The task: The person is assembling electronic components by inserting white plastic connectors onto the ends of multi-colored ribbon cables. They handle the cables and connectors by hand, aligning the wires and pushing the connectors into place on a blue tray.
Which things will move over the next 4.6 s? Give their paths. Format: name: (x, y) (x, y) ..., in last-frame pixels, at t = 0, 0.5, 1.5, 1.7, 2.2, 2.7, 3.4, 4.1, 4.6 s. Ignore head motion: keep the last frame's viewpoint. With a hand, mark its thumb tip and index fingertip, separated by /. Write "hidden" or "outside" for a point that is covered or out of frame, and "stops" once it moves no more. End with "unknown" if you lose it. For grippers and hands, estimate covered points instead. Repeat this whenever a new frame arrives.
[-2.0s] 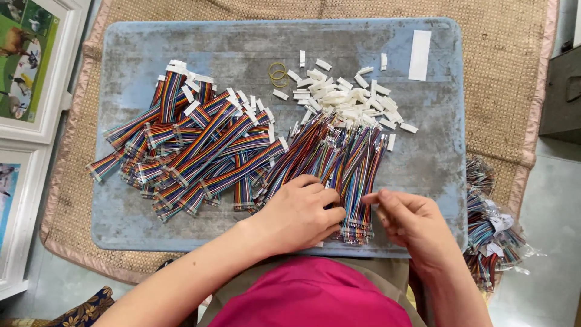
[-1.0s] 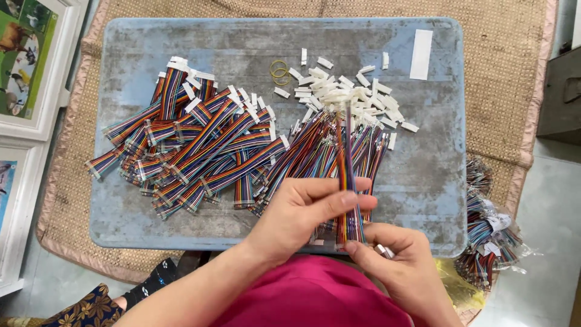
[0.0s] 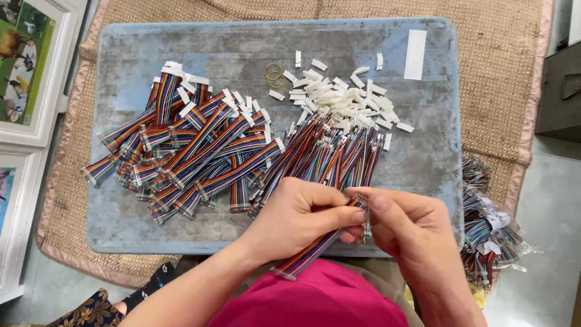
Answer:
rainbow ribbon cable: (317, 245) (313, 243) (309, 237) (291, 245) (284, 240) (281, 237) (279, 239) (278, 239) (293, 238)
white plastic connector: hidden hidden (337, 214) (342, 219) (344, 228) (344, 229) (343, 235) (340, 225) (333, 233)
handful of white connectors: hidden hidden (372, 225) (379, 224) (376, 226) (376, 227) (375, 234) (375, 232) (368, 242)
left hand: (364, 214)/(359, 232) (352, 219)/(348, 231) (338, 237)/(342, 243) (332, 244)/(330, 253) (330, 241)/(323, 250) (328, 239)/(322, 248) (327, 243)/(318, 251) (330, 236)/(319, 247) (317, 241)/(306, 258)
right hand: (376, 196)/(351, 191) (363, 200)/(344, 199) (348, 223)/(335, 211) (349, 228)/(339, 219) (350, 234)/(340, 222) (351, 234)/(339, 221) (350, 241)/(339, 225) (342, 231)/(341, 223) (333, 238)/(329, 231)

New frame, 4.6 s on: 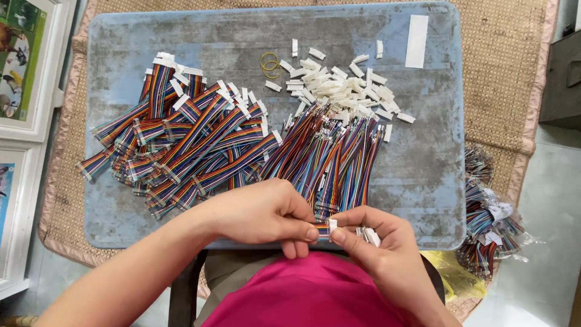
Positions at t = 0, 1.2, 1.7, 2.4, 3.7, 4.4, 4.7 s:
rainbow ribbon cable: (290, 234) (222, 153) stops
rainbow ribbon cable: hidden (376, 175) (364, 168) (323, 174) (314, 230) (303, 213) (291, 236)
white plastic connector: (332, 229) (275, 136) stops
handful of white connectors: (369, 236) (414, 226) (393, 242) (363, 244) hidden (370, 205) (362, 224)
left hand: (316, 237)/(305, 254) (336, 191)/(336, 190) (365, 227)/(382, 210) (320, 133)/(337, 129) (354, 202)/(359, 214) (337, 193)/(343, 199) (334, 225)/(335, 236)
right hand: (333, 233)/(329, 225) (382, 215)/(383, 222) (361, 227)/(361, 258) (326, 239)/(316, 255) (369, 179)/(340, 186) (374, 186)/(348, 166) (345, 206)/(331, 182)

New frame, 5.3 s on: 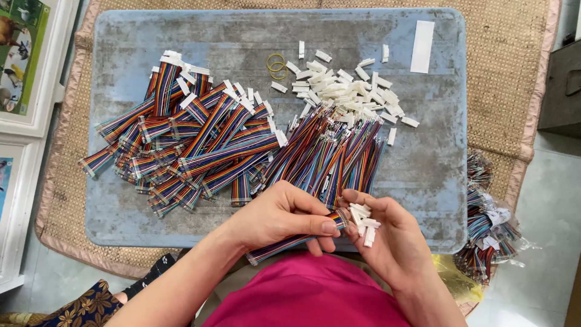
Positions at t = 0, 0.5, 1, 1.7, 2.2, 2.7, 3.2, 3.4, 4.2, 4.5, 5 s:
white plastic connector: hidden (343, 210) (337, 219) (343, 227) (347, 225) (347, 235) stops
handful of white connectors: (364, 223) (361, 228) (365, 228) (380, 238) (372, 231) stops
left hand: (334, 229)/(334, 238) (331, 228)/(333, 236) (334, 239)/(336, 245) (338, 245)/(340, 253) (338, 244)/(338, 252) (330, 247)/(324, 255) stops
right hand: (368, 200)/(344, 195) (346, 213)/(338, 198) (342, 239)/(330, 212) (358, 238)/(334, 217) (350, 237)/(343, 228) stops

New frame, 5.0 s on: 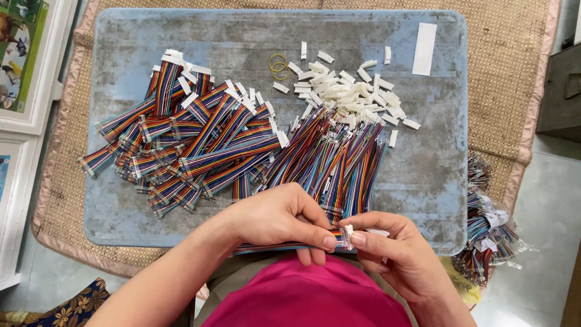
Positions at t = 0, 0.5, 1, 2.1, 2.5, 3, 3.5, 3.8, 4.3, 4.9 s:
rainbow ribbon cable: (289, 245) (287, 247) (287, 247) (286, 248) (286, 250) (284, 248) (283, 247) (280, 244) (287, 235) (291, 224)
white plastic connector: (349, 236) (348, 235) (348, 236) (349, 239) (349, 240) (346, 237) (344, 230) (339, 230) (341, 223) (340, 218)
left hand: (333, 247)/(327, 255) (332, 249)/(324, 257) (332, 248)/(326, 258) (330, 250)/(325, 260) (334, 250)/(325, 260) (334, 249)/(323, 256) (331, 245)/(323, 251) (326, 243)/(316, 251) (335, 235)/(320, 245) (333, 228)/(321, 245)
right hand: (354, 240)/(343, 229) (352, 239)/(343, 228) (352, 241)/(340, 228) (353, 247)/(340, 229) (355, 246)/(341, 230) (352, 242)/(344, 227) (345, 235)/(342, 225) (338, 235)/(337, 227) (346, 227)/(343, 221) (342, 222)/(341, 217)

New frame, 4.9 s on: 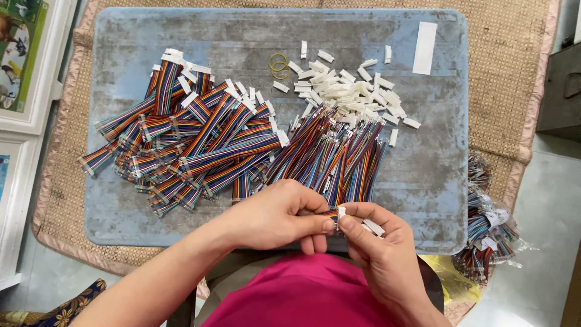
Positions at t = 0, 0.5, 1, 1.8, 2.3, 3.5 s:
rainbow ribbon cable: (292, 223) (293, 218) (294, 217) (232, 155) stops
rainbow ribbon cable: hidden hidden hidden (366, 186) (388, 185) (392, 176)
white plastic connector: (341, 216) (339, 216) (337, 212) (273, 123) stops
handful of white connectors: (373, 228) (372, 226) (370, 221) (405, 231) hidden (406, 259)
left hand: (334, 227)/(322, 243) (329, 225)/(314, 242) (327, 220)/(308, 232) (359, 220)/(348, 218) (401, 220)/(377, 223) (390, 203)/(412, 192)
right hand: (343, 220)/(342, 215) (339, 223)/(337, 216) (338, 216)/(337, 210) (374, 219)/(375, 236) (386, 241)/(386, 265) (373, 248)/(363, 252)

